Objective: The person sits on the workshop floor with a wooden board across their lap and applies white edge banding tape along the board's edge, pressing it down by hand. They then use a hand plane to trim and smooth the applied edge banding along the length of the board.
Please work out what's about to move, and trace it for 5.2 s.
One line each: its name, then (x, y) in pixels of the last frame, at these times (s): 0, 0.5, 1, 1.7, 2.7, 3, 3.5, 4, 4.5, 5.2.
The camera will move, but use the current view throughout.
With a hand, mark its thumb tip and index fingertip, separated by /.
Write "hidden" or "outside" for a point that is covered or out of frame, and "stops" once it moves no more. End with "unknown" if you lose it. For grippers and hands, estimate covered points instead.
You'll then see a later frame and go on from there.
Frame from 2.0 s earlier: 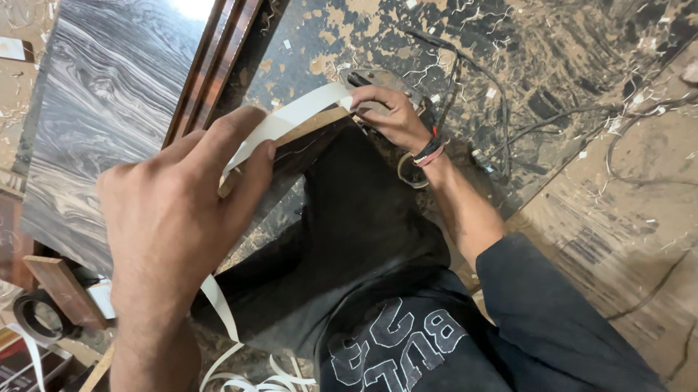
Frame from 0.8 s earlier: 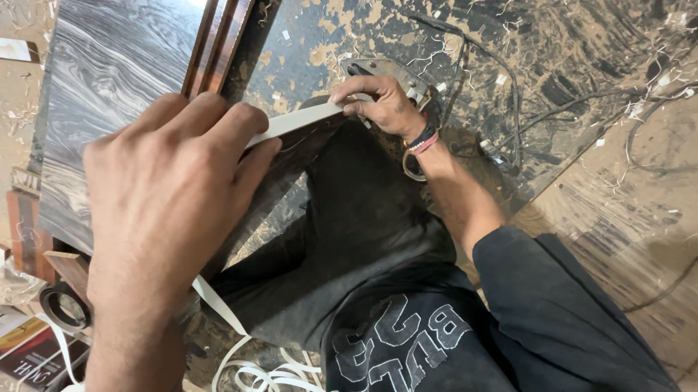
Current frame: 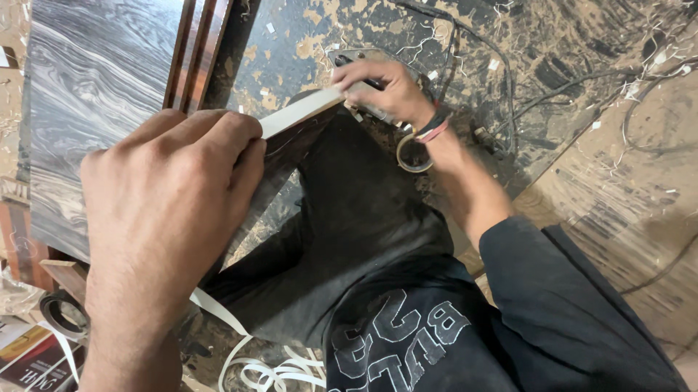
dark laminated wooden board: (262, 194) (264, 189) (280, 156) (282, 153) (282, 156) (280, 158) (276, 163) (265, 187) (259, 205) (256, 205)
white edge banding strip: (292, 113) (290, 116) (286, 121) (284, 128) (280, 130) (280, 131) (278, 131) (277, 131) (279, 129) (271, 137)
metal iron with black handle: (369, 65) (365, 85) (393, 76) (365, 96) (352, 98) (348, 94) (344, 96) (367, 86) (370, 75) (405, 76)
left hand: (256, 136)/(238, 140) (256, 132)/(235, 143) (258, 130)/(237, 146) (251, 148)/(240, 154) (260, 139)/(238, 149) (258, 137)/(237, 146) (256, 139)/(238, 149) (252, 145)/(233, 155) (241, 150)/(227, 157) (246, 158)/(232, 161)
right hand: (352, 97)/(348, 86) (351, 73)/(356, 62) (415, 14)/(405, 12) (377, 31)/(371, 46) (366, 27)/(365, 46) (362, 24)/(364, 43) (363, 30)/(363, 50) (362, 30)/(366, 45) (346, 78)/(345, 50) (325, 114)/(317, 106)

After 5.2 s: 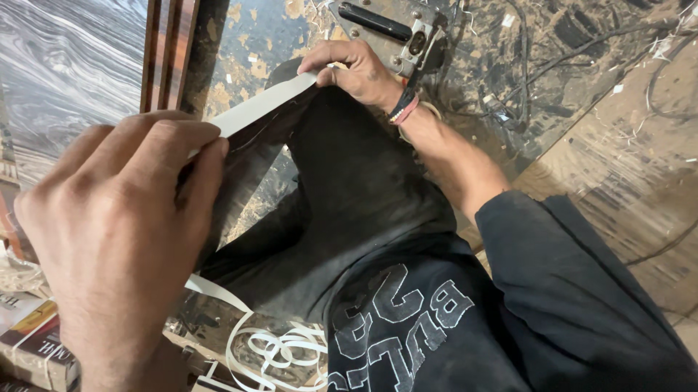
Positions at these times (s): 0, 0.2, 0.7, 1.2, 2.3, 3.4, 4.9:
dark laminated wooden board: (240, 185) (237, 184) (238, 186) (240, 178) (241, 186) (227, 194) (240, 169)
white edge banding strip: (253, 109) (248, 109) (254, 108) (272, 85) (253, 109) (180, 130) (209, 122)
left hand: (216, 137)/(199, 141) (210, 130)/(190, 135) (214, 137)/(194, 142) (212, 137)/(195, 147) (211, 135)/(194, 137) (184, 164)/(84, 112) (208, 141)/(98, 91)
right hand: (316, 81)/(307, 72) (317, 82)/(308, 69) (333, 71)/(319, 54) (363, 32)/(350, 20) (330, 76)/(316, 66) (229, 58)/(181, 43) (253, 43)/(216, 39)

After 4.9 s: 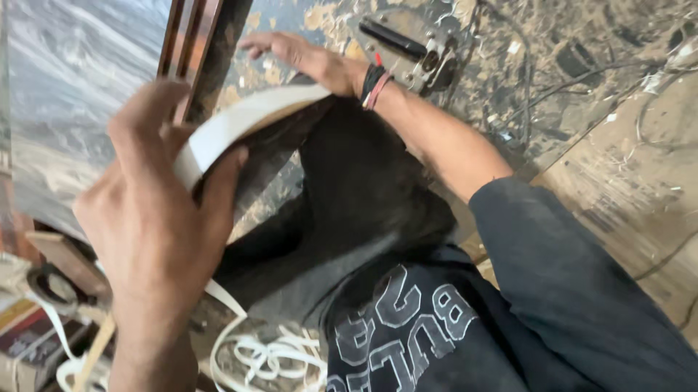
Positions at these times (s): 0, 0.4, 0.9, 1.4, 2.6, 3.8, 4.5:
dark laminated wooden board: (260, 169) (257, 189) (258, 181) (266, 187) (251, 185) (218, 194) (234, 182)
white edge banding strip: (234, 122) (230, 126) (235, 120) (232, 123) (229, 126) (181, 122) (230, 104)
left hand: (241, 139)/(157, 83) (235, 147)/(160, 88) (244, 153)/(176, 107) (239, 156)/(177, 107) (223, 184)/(176, 181) (193, 150)/(152, 127) (215, 126)/(203, 114)
right hand: (278, 51)/(239, 44) (313, 4)/(273, 23) (345, 70)/(344, 81) (342, 74)/(346, 79) (268, 56)/(238, 46) (275, 101)/(251, 74) (269, 120)/(227, 72)

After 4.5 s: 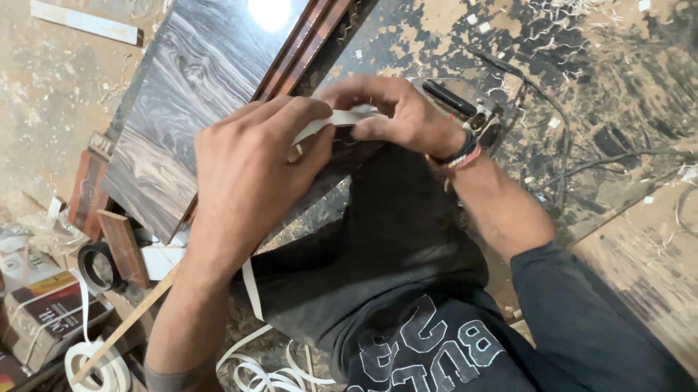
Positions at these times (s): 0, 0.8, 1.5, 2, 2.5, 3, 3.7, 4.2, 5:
dark laminated wooden board: (322, 176) (357, 153) (179, 286) (178, 286) (183, 280) (176, 281) (194, 267) (211, 257) (203, 261)
white edge banding strip: (336, 118) (357, 126) (322, 140) (319, 143) (317, 138) (317, 138) (345, 110) (354, 102) (160, 377)
metal iron with black handle: (464, 109) (439, 116) (400, 111) (384, 111) (381, 111) (375, 106) (410, 87) (406, 83) (407, 92)
left hand: (329, 128)/(323, 117) (341, 134)/(330, 130) (327, 161)/(294, 91) (329, 163)/(298, 103) (325, 159)/(294, 105) (328, 150)/(291, 106) (336, 120)/(304, 88) (337, 110)/(308, 78) (344, 124)/(342, 91)
right hand: (356, 137)/(332, 99) (434, 95)/(447, 96) (431, 70)/(431, 77) (430, 64)/(426, 73) (424, 60)/(423, 71) (429, 44)/(432, 58) (467, 3)/(458, 5) outside/(470, 33) outside/(470, 29)

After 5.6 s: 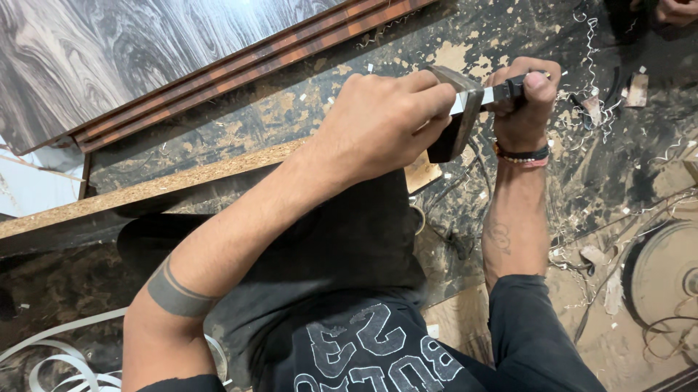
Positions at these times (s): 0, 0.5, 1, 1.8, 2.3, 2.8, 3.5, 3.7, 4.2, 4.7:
dark laminated wooden board: (207, 183) (212, 182) (220, 177) (234, 174) (213, 189) (192, 184) (235, 178) (237, 175) (205, 180) (238, 180)
white edge banding strip: (458, 103) (453, 103) (448, 99) (449, 102) (419, 101) (388, 104) (415, 100) (414, 106) (390, 93) (415, 101)
metal iron with black handle: (467, 114) (464, 119) (440, 130) (410, 155) (455, 169) stops
left hand: (445, 120)/(444, 103) (441, 116)/(435, 101) (436, 114)/(427, 101) (452, 105)/(448, 87) (444, 109)/(455, 80) (413, 123)/(410, 93) (407, 119)/(405, 88) (407, 124)/(405, 92) (404, 110)/(405, 80) (406, 117)/(408, 88)
right hand: (538, 79)/(513, 103) (530, 80)/(507, 104) (478, 96)/(473, 116) (407, 138)/(423, 146) (434, 127)/(406, 112) (416, 80)/(365, 83) (455, 31)/(374, 28) (418, 53)/(365, 81) (436, 70)/(385, 51) unknown

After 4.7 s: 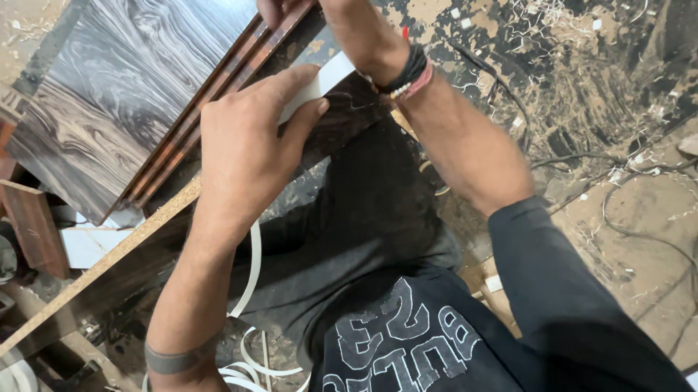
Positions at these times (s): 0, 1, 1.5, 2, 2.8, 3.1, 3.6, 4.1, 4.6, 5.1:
dark laminated wooden board: (164, 234) (161, 234) (256, 199) (281, 175) (291, 168) (290, 172) (294, 172) (170, 232) (160, 236) (195, 194)
white edge banding strip: (325, 79) (320, 92) (313, 73) (291, 72) (300, 68) (308, 68) (319, 78) (329, 73) (329, 67) (250, 117)
left hand: (322, 100)/(311, 68) (321, 116)/(311, 81) (310, 101)/(299, 66) (295, 97)/(283, 69) (297, 94)/(286, 58) (306, 98)/(292, 64) (315, 104)/(303, 74) (322, 101)/(317, 68) (311, 116)/(295, 57) (186, 217)/(160, 189)

